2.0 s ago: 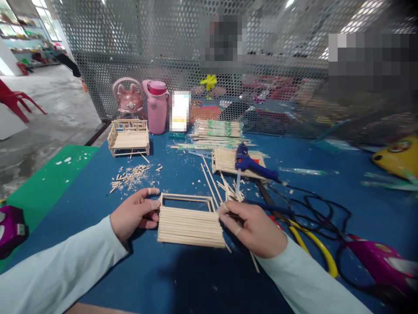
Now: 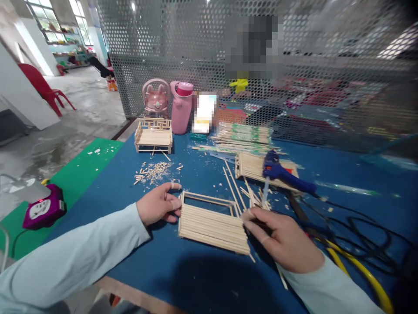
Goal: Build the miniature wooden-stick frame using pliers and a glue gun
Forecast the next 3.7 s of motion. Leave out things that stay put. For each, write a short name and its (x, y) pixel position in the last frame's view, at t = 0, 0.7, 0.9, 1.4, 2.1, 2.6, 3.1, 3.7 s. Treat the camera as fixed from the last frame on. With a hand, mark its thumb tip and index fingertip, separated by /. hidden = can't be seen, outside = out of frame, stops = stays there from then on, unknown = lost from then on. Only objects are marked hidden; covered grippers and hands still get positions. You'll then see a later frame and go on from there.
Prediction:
thin wooden stick: (212, 212) (213, 213) (212, 214) (213, 213) (213, 213) (213, 213) (215, 206) (178, 201)
left hand: (188, 204)/(182, 189) (192, 207)/(183, 191) (191, 206)/(182, 190) (184, 201)/(183, 189) (184, 202)/(181, 189) (194, 205)/(182, 189) (187, 200)/(181, 188) (238, 220)/(224, 223)
right hand: (245, 220)/(245, 228) (247, 221)/(247, 231) (248, 221)/(248, 230) (247, 221)/(248, 229) (247, 220)/(247, 229) (247, 219)/(247, 229) (253, 215)/(253, 225) (245, 219)/(245, 229)

